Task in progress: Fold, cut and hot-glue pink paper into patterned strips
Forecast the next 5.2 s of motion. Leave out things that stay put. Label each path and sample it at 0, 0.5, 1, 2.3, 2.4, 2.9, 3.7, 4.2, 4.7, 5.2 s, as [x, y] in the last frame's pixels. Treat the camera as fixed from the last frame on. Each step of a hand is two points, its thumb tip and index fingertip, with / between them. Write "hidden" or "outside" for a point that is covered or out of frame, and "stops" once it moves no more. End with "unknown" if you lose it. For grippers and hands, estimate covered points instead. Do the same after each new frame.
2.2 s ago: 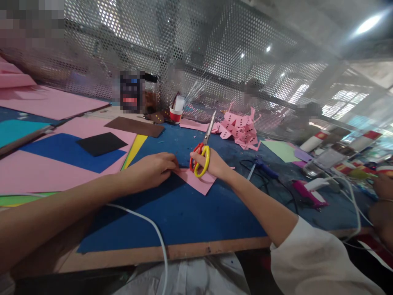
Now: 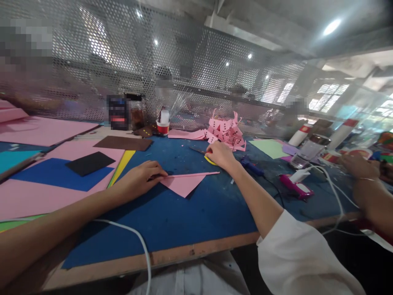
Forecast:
folded pink paper with thin strip: [184, 183] [182, 183] [181, 177] [178, 184] [177, 185] [178, 185] [176, 181] stops
left hand: [165, 176]/[168, 177] [164, 175]/[168, 175] [162, 173]/[165, 172] [163, 178]/[166, 178] [163, 179]/[166, 179] [167, 184]/[176, 182] [175, 199]/[180, 195] [174, 202]/[182, 193] [174, 204]/[182, 192] [175, 201]/[181, 196]
right hand: [206, 155]/[207, 154] [199, 172]/[197, 173] [194, 159]/[190, 162] [182, 195]/[184, 193] [181, 197]/[184, 195] [185, 188]/[184, 189] [186, 191]/[184, 191] [187, 189]/[184, 190] [186, 189]/[184, 190] [185, 192]/[183, 191]

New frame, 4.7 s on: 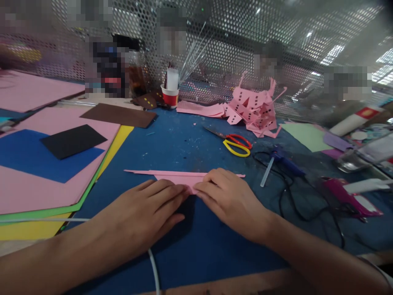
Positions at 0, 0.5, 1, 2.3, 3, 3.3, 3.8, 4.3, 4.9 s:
folded pink paper with thin strip: [185, 180] [186, 183] [187, 182] [195, 187] [197, 184] [198, 184] [196, 185] [194, 186] [192, 188]
left hand: [182, 214]/[193, 195] [183, 210]/[192, 200] [182, 208]/[186, 202] [182, 207]/[193, 200] [189, 188]/[186, 191] [191, 188]/[188, 187] [182, 191]/[189, 188] [172, 194]/[186, 189] [160, 198]/[190, 197]
right hand: [200, 193]/[196, 191] [198, 200]/[195, 195] [196, 203]/[196, 201] [209, 202]/[211, 203] [205, 193]/[210, 192] [205, 193]/[208, 190] [206, 192]/[209, 191] [205, 193]/[207, 191] [205, 194]/[199, 191]

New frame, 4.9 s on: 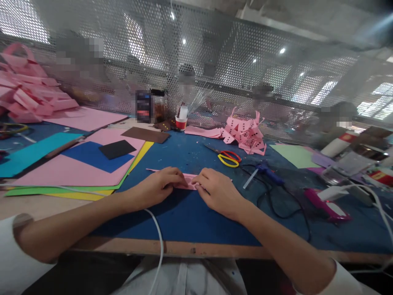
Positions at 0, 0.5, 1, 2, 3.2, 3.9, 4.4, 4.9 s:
red and yellow handled scissors: [223, 155] [223, 155] [223, 155] [223, 155] [224, 158] [216, 164] [216, 166] [213, 167]
folded pink paper with thin strip: [190, 181] [188, 179] [188, 180] [190, 170] [169, 136] [184, 145] [196, 98] [204, 109]
left hand: [168, 186]/[188, 188] [175, 185]/[186, 191] [173, 184]/[182, 189] [169, 163]/[175, 164] [157, 138]/[157, 141] [171, 138]/[173, 139] [182, 94]/[184, 96] [191, 104]/[194, 106]
right hand: [198, 185]/[194, 184] [195, 192]/[190, 190] [200, 191]/[198, 193] [218, 160]/[216, 158] [215, 164]/[220, 166] [199, 163]/[201, 170] [204, 167]/[205, 171] [201, 167]/[204, 175]

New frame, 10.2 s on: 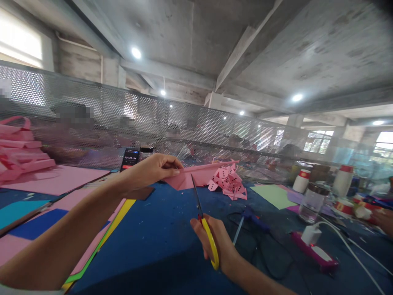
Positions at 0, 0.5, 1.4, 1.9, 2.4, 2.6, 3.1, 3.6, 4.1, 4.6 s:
red and yellow handled scissors: [201, 218] [202, 218] [201, 197] [203, 204] [201, 200] stops
folded pink paper with thin strip: [191, 176] [191, 177] [178, 174] [173, 207] [174, 221] [174, 230] [171, 234] [174, 231] [177, 228] [179, 237]
left hand: [182, 173]/[184, 173] [182, 173]/[184, 173] [165, 171]/[168, 168] [163, 203]/[164, 203] [164, 218]/[166, 217] [164, 225]/[166, 225] [163, 226]/[163, 229] unknown
right hand: [190, 218]/[198, 232] [187, 219]/[197, 231] [203, 207]/[206, 202] [202, 203]/[200, 200] [193, 215]/[195, 227] [193, 225]/[195, 233] [190, 238]/[192, 244] [196, 225]/[195, 230] [187, 236]/[184, 234] [184, 248]/[185, 245]

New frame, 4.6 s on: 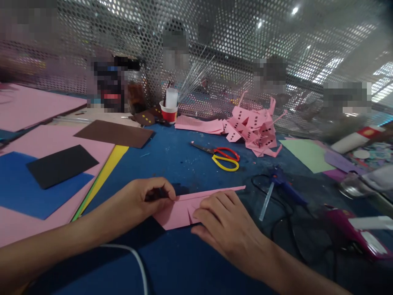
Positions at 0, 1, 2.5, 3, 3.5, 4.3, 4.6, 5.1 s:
left hand: [173, 200]/[171, 200] [170, 206]/[175, 205] [175, 229]/[183, 232] [175, 232]/[188, 236] [180, 234]/[190, 231] [180, 232]/[189, 230] [179, 231]/[188, 226] [179, 231]/[187, 224]
right hand: [194, 229]/[196, 221] [194, 234]/[195, 223] [196, 228]/[197, 228] [199, 222]/[199, 226] [200, 220]/[201, 227] stops

